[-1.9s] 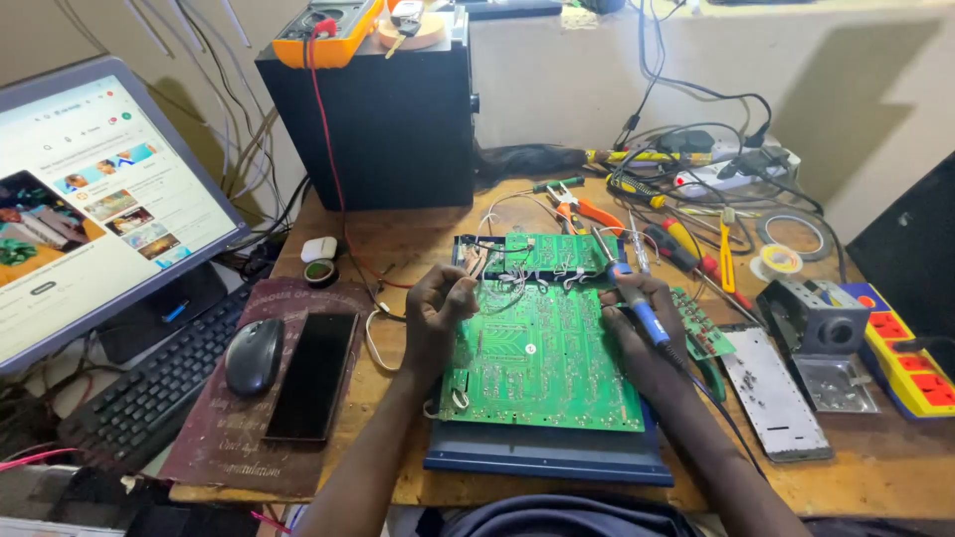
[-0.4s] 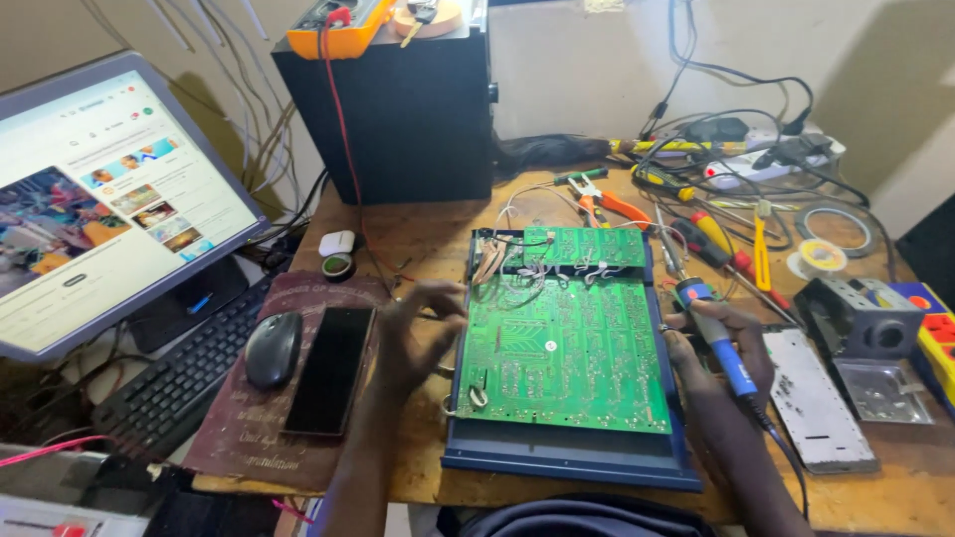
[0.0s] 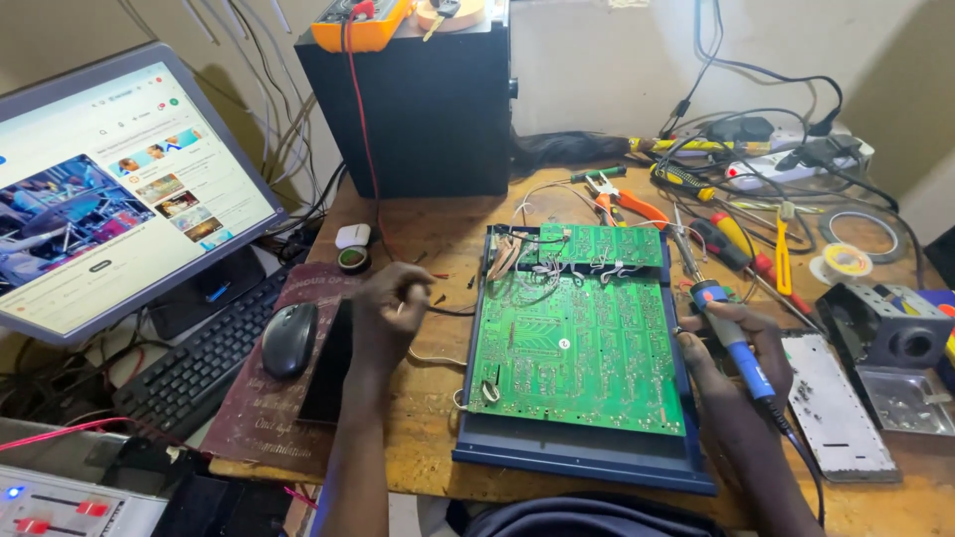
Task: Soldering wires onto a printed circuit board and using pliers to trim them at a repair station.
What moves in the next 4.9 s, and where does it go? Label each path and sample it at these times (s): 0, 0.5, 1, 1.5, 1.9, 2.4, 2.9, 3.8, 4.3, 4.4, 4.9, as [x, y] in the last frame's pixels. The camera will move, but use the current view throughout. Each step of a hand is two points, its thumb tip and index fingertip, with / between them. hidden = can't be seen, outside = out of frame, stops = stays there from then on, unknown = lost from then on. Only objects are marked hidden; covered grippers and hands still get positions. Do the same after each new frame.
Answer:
blue soldering iron: [722, 324] [716, 322] [714, 324] [709, 321] [700, 319] [724, 333] [707, 364] [730, 366] [796, 403] [805, 412] [824, 451]
tiny wire lead piece: hidden hidden hidden [474, 275] [551, 291] [568, 337] [653, 376] [672, 370] [676, 377] [676, 377] [683, 373]
left hand: [416, 289]/[431, 290] [467, 317]/[455, 325] [467, 311]/[449, 311] [464, 268]/[468, 249] [535, 294]/[556, 285] [562, 336]/[576, 302] [648, 374]/[658, 372] [663, 367]/[658, 367] [663, 375]/[658, 371] [662, 376]/[654, 370] [670, 373]/[685, 370]
right hand: [682, 339]/[713, 309] [679, 339]/[703, 309] [675, 340]/[700, 309] [670, 328]/[696, 300] [672, 337]/[689, 308] [690, 355]/[714, 324] [681, 395]/[702, 361] [704, 382]/[720, 354] [788, 395]/[787, 385] [803, 398]/[800, 397] [826, 436]/[826, 451]

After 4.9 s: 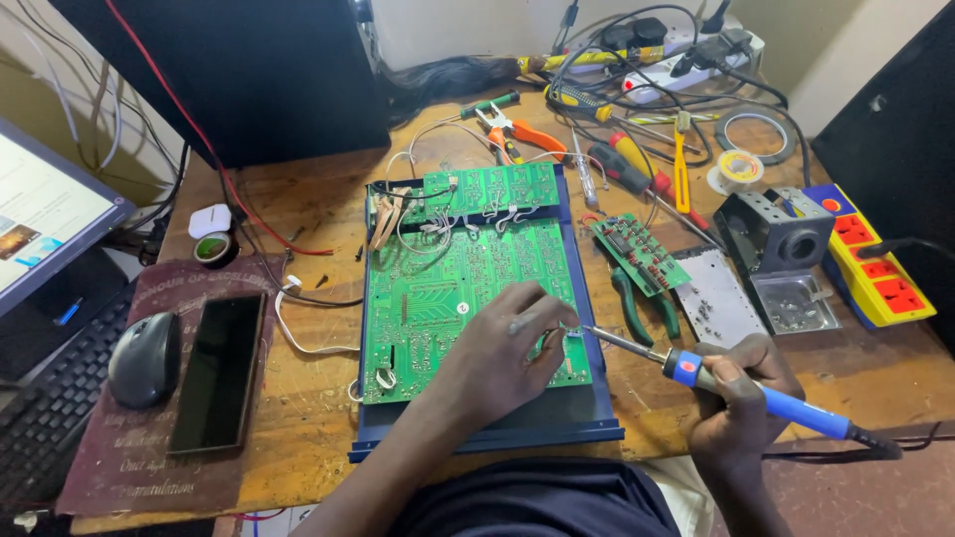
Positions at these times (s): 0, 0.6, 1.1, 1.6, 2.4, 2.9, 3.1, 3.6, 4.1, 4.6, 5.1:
left hand: [559, 332]/[574, 326] [560, 339]/[557, 329] [564, 339]/[560, 324] [562, 341]/[562, 324] [566, 339]/[562, 320] [564, 341]/[562, 322] [564, 340]/[560, 321] [567, 338]/[564, 318] [570, 338]/[567, 317] [567, 337]/[564, 316] [578, 338]/[577, 328]
right hand: [720, 367]/[721, 381] [721, 369]/[720, 381] [720, 370]/[720, 385] [723, 369]/[721, 385] [720, 370]/[719, 382] [726, 368]/[719, 378] [731, 369]/[726, 376] [727, 368]/[726, 374] [724, 367]/[719, 373] [734, 365]/[729, 378] [738, 361]/[734, 373]

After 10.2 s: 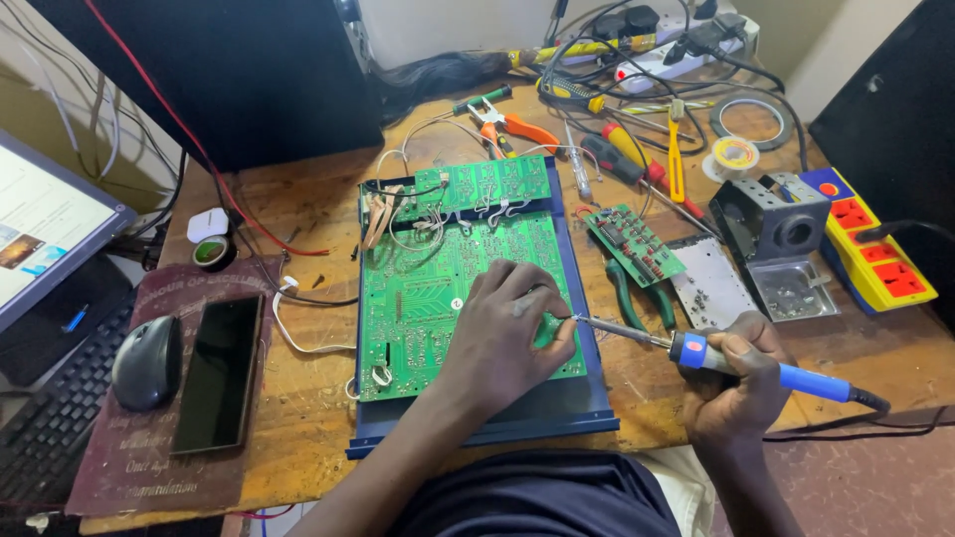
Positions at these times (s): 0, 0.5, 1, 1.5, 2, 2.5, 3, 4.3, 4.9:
blue soldering iron: [721, 359] [725, 360] [724, 358] [725, 361] [724, 363] [727, 364] [733, 363] [473, 229] [553, 165]
tiny wire lead piece: [575, 318] [576, 317] [576, 320] [576, 321] [577, 320] [577, 319] [576, 320] [319, 275] [329, 269]
left hand: [571, 322]/[559, 317] [572, 324]/[562, 316] [575, 325]/[565, 317] [572, 325]/[565, 318] [572, 325]/[565, 317] [569, 323]/[563, 316] [569, 324]/[563, 318] [313, 284]/[311, 277] [322, 278]/[319, 279]
right hand: [727, 341]/[731, 361] [737, 342]/[736, 361] [733, 342]/[736, 359] [734, 345]/[734, 362] [736, 347]/[731, 360] [740, 350]/[734, 360] [744, 348]/[749, 365] [444, 245]/[453, 215] [522, 193]/[540, 149]

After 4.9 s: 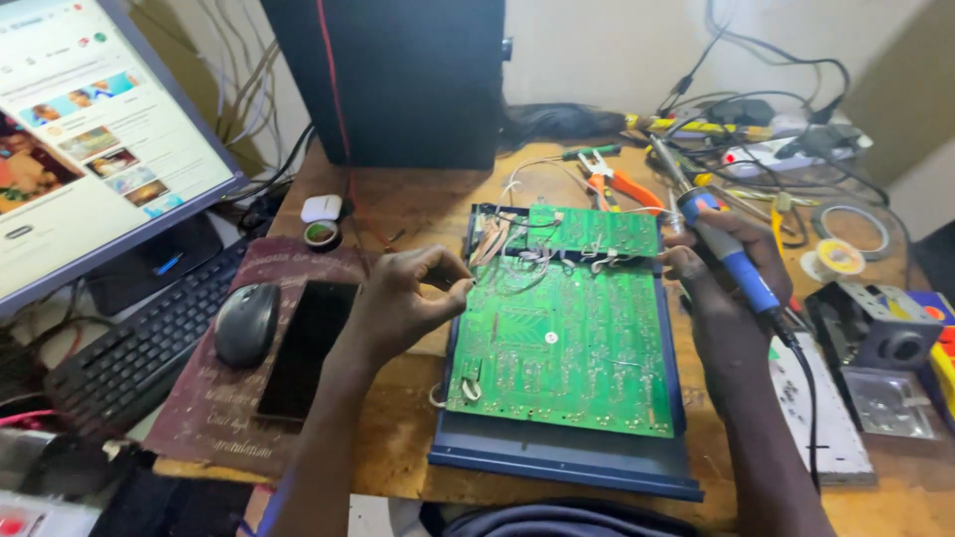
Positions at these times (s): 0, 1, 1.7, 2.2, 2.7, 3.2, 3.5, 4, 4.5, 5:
blue soldering iron: [716, 236] [872, 310] [750, 313] [746, 308] [719, 314] [739, 305] [755, 276] [718, 260] [725, 258] [794, 270]
tiny wire lead piece: [473, 280] [535, 305] [540, 306] [543, 309] [559, 332] [561, 334] [563, 335] [621, 347] [621, 349] [636, 344]
left hand: [466, 287]/[461, 287] [531, 313]/[528, 309] [534, 308]/[534, 307] [540, 311]/[537, 310] [552, 329]/[554, 322] [554, 334]/[554, 328] [555, 332]/[557, 328] [617, 346]/[612, 340] [617, 349]/[611, 344] [628, 344]/[628, 337]
right hand: [676, 253]/[706, 218] [863, 317]/[878, 303] [688, 351]/[726, 306] [713, 341]/[724, 316] [697, 336]/[701, 317] [716, 322]/[721, 307] [709, 312]/[732, 273] [696, 303]/[701, 260] [704, 301]/[707, 260] [726, 302]/[790, 264]

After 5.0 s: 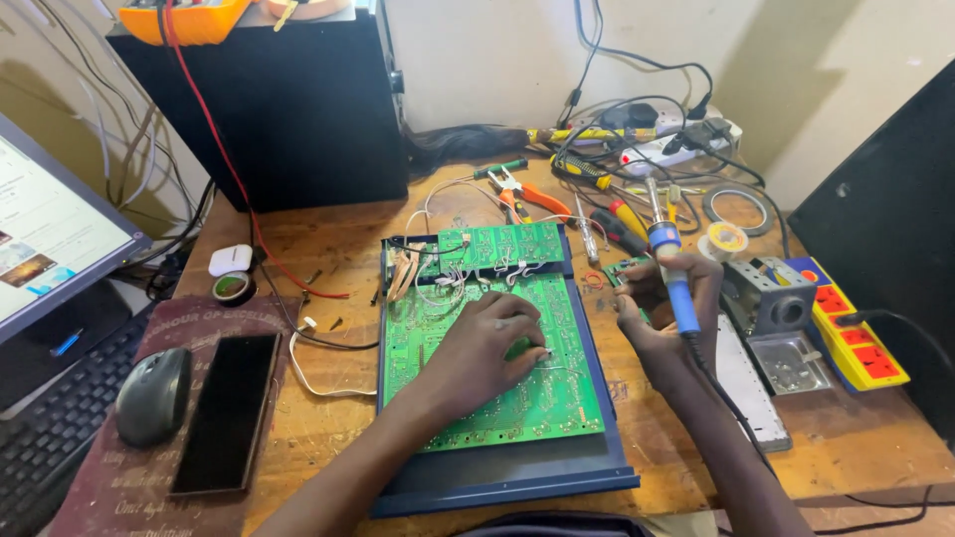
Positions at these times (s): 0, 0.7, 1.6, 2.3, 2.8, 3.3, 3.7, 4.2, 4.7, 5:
blue soldering iron: [670, 261] [680, 268] [693, 273] [686, 269] [645, 274] [568, 144] [545, 159] [577, 103] [588, 249] [603, 316]
orange-handled pliers: [519, 195] [519, 195] [519, 195] [519, 195] [519, 195] [519, 195] [515, 186] [519, 127] [524, 285] [544, 360]
tiny wire lead piece: [548, 352] [551, 327] [449, 290] [461, 326] [482, 310] [507, 301] [501, 300] [493, 276] [507, 335] [493, 330]
left hand: [540, 353]/[539, 346] [548, 333]/[544, 325] [443, 296]/[435, 253] [464, 330]/[463, 321] [479, 316]/[486, 298] [504, 308]/[507, 294] [499, 305]/[503, 296] [492, 284]/[491, 270] [507, 340]/[506, 331] [493, 334]/[490, 325]
right hand: [620, 299]/[665, 256] [633, 301]/[687, 258] [644, 306]/[707, 267] [639, 312]/[689, 270] [621, 308]/[640, 276] [563, 175]/[554, 150] [518, 184]/[535, 164] [551, 133]/[563, 117] [547, 286]/[578, 266] [575, 358]/[601, 336]

